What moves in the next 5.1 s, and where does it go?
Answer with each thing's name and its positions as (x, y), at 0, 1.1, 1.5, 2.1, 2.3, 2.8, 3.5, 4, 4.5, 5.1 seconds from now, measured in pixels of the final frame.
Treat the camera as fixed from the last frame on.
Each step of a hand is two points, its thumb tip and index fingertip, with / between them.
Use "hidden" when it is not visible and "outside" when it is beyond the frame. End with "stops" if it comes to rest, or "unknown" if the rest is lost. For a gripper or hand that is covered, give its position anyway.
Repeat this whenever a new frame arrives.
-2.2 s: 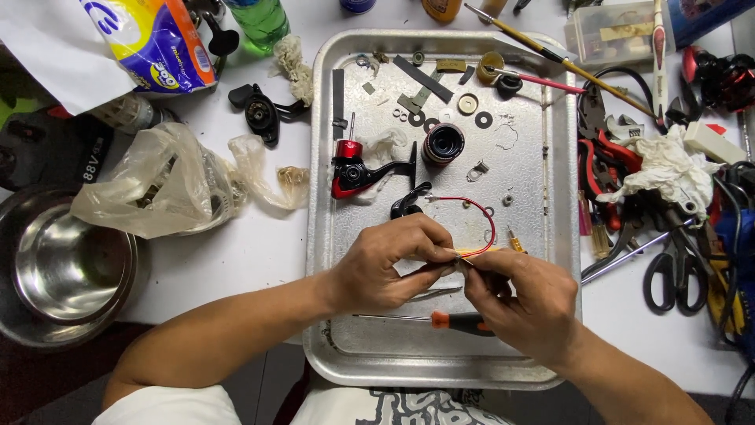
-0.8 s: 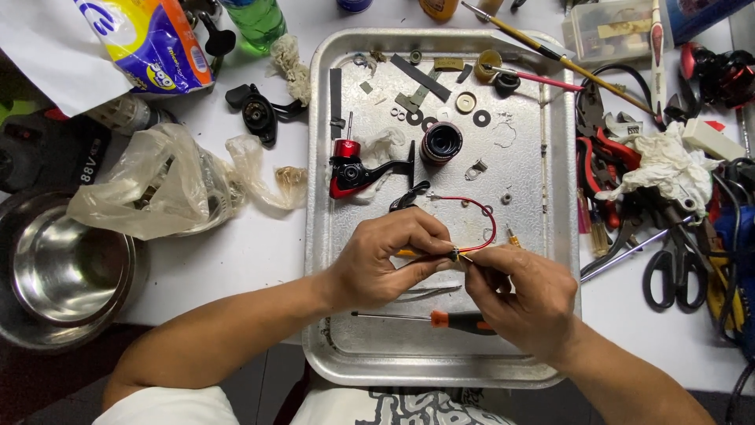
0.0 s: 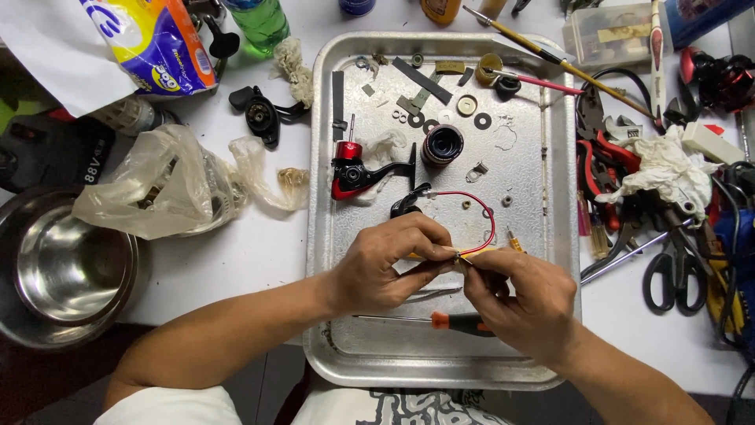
red wire reel bail with black arm: (490, 215) (478, 257) (474, 253) (473, 248) (476, 247) (501, 218) (460, 235) (447, 237) (400, 248) (427, 275)
small piece of sandpaper: (466, 261) (501, 255) (499, 242) (500, 230) (503, 229) (503, 254) (490, 281) (481, 265) (473, 248) (466, 254)
left hand: (450, 271)/(446, 258) (452, 271)/(448, 253) (444, 256)/(446, 234) (437, 245)/(445, 223) (440, 248)/(453, 235) (448, 277)/(453, 257) (446, 265)/(448, 241) (440, 255)/(441, 230) (446, 249)/(443, 228) (452, 257)/(449, 247)
right hand: (466, 267)/(474, 260) (502, 260)/(515, 250) (495, 248)/(514, 244) (500, 237)/(509, 231) (503, 237)/(511, 233) (492, 254)/(506, 256) (481, 287)/(492, 280) (480, 267)/(491, 264) (479, 256)/(483, 248) (471, 259)/(475, 253)

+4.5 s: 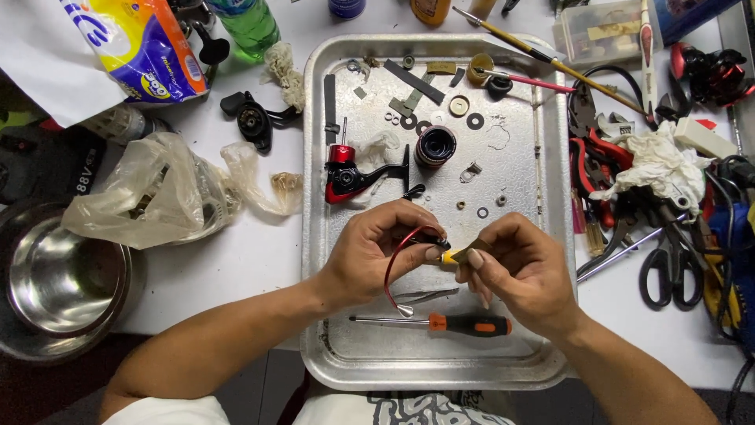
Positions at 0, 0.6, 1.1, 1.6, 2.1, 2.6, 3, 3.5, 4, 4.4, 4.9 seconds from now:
red wire reel bail with black arm: (394, 253) (421, 279) (448, 296) (457, 300) (459, 299) (462, 298) (455, 291) (459, 292) (444, 279) (437, 268) (452, 282)
small piece of sandpaper: (467, 251) (460, 257) (467, 258) (466, 260) (462, 259) (465, 259) (466, 252) (461, 256) (481, 245) (471, 242) (467, 247)
left hand: (439, 253)/(436, 231) (446, 261)/(443, 251) (442, 265)/(442, 260) (444, 263)/(441, 267) (444, 261)/(439, 267) (445, 263)/(438, 270) (438, 254)/(435, 257) (442, 258)/(438, 262) (439, 255)/(430, 251) (438, 252)/(428, 244) (443, 258)/(433, 251)
right hand: (473, 259)/(477, 251) (465, 262)/(469, 256) (461, 265)/(462, 275) (462, 262)/(462, 278) (460, 263)/(460, 279) (465, 258)/(466, 275) (465, 259)/(457, 274) (459, 262)/(457, 279) (481, 241)/(475, 254) (465, 251)/(465, 256) (457, 255)/(459, 258)

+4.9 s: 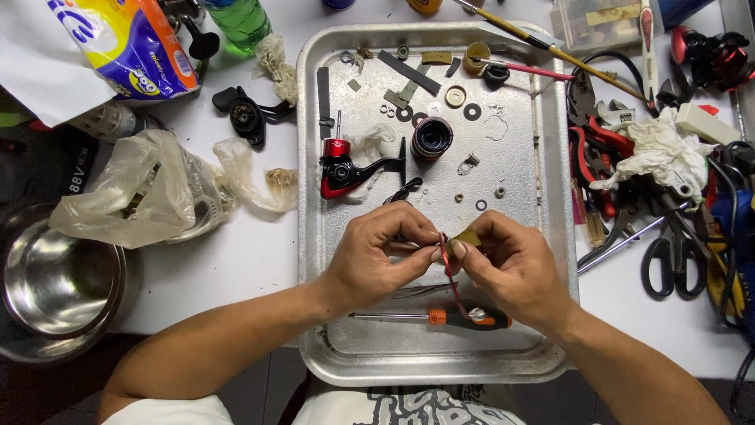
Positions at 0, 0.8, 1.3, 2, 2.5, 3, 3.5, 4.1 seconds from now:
red wire reel bail with black arm: (449, 275) (457, 281) (453, 287) (441, 288) (444, 295) (449, 299) (458, 302) (459, 303)
small piece of sandpaper: (465, 240) (472, 241) (487, 222) (472, 250) (463, 250) stops
left hand: (440, 251)/(430, 245) (435, 251)/(428, 252) (440, 258)/(432, 257) (439, 261)/(436, 255) (439, 259)/(435, 258) (442, 261)/(439, 265) (442, 263)/(442, 269) (445, 266)/(443, 274)
right hand: (454, 248)/(456, 251) (460, 246)/(455, 246) (481, 222)/(479, 225) (473, 260)/(472, 253) (466, 266)/(465, 254) (464, 257)/(463, 243) (470, 258)/(466, 246) (468, 257)/(467, 250)

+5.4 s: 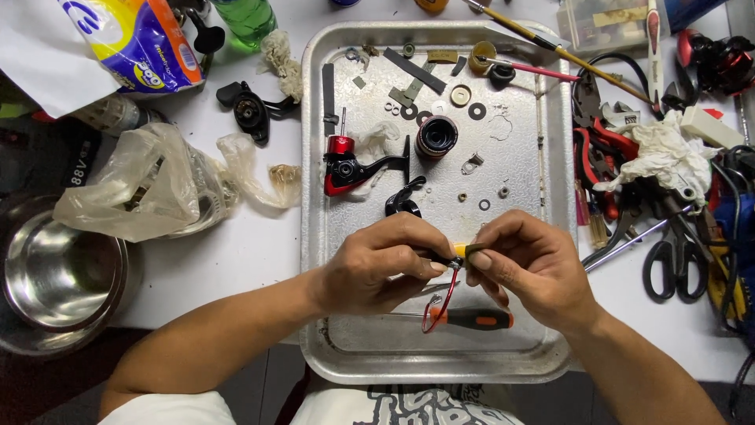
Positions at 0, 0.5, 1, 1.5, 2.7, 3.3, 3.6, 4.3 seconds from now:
red wire reel bail with black arm: (446, 305) (451, 311) (452, 308) (452, 306) (454, 306) (456, 304) (440, 282) (452, 302)
small piece of sandpaper: (473, 250) (462, 259) (463, 259) (461, 256) (461, 250) (461, 249) (490, 247) (465, 268)
left hand: (443, 268)/(439, 275) (445, 271)/(439, 281) (443, 265)/(439, 277) (443, 263)/(437, 275) (442, 261)/(437, 273) (444, 257)/(437, 273) (436, 249)/(430, 262) (445, 269)/(437, 280)
right hand: (480, 260)/(476, 250) (468, 266)/(468, 256) (470, 267)/(471, 254) (469, 264)/(468, 254) (470, 261)/(470, 252) (470, 262)/(471, 252) (496, 240)/(497, 232) (472, 267)/(466, 266)

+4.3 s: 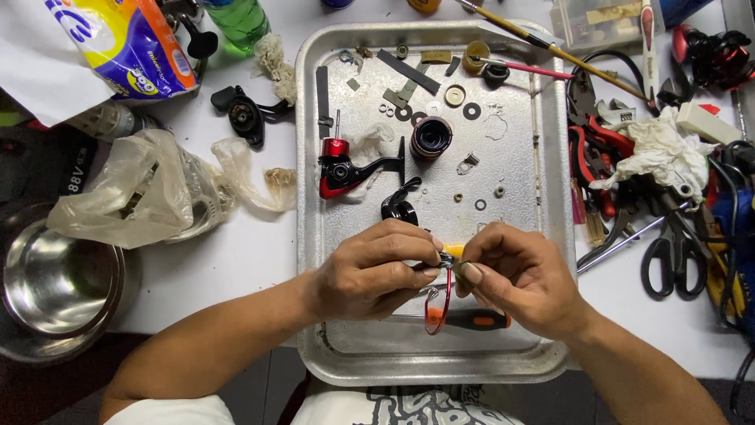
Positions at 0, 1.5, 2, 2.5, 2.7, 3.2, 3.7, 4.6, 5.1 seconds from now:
red wire reel bail with black arm: (446, 303) (449, 314) (448, 315) (447, 314) (447, 314) (449, 317) (450, 318) (456, 316) (456, 317)
right hand: (467, 268)/(461, 266) (461, 267)/(455, 277) (462, 265)/(454, 280) (477, 253)/(464, 279) (470, 263)/(461, 284) (464, 266)/(459, 280) (461, 269)/(460, 285) (463, 264)/(455, 271) (463, 265)/(454, 273)

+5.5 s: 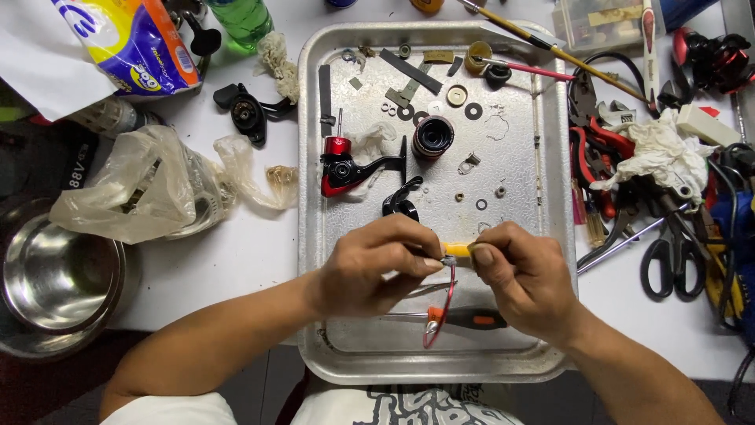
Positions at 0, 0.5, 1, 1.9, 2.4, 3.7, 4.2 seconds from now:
red wire reel bail with black arm: (445, 309) (409, 234) (419, 234) (419, 242) (444, 249) (454, 243) (452, 243)
small piece of sandpaper: (474, 247) (473, 241) (460, 251) (460, 252) (457, 256) stops
left hand: (438, 263)/(435, 270) (433, 248)/(426, 237) (438, 256)/(430, 245) (435, 260)/(429, 248) stops
right hand: (483, 246)/(471, 260) (473, 247)/(469, 233) (467, 249)/(454, 245) (466, 245)/(453, 245) (462, 252)/(455, 257) (462, 253)/(450, 262) (467, 251)/(456, 256)

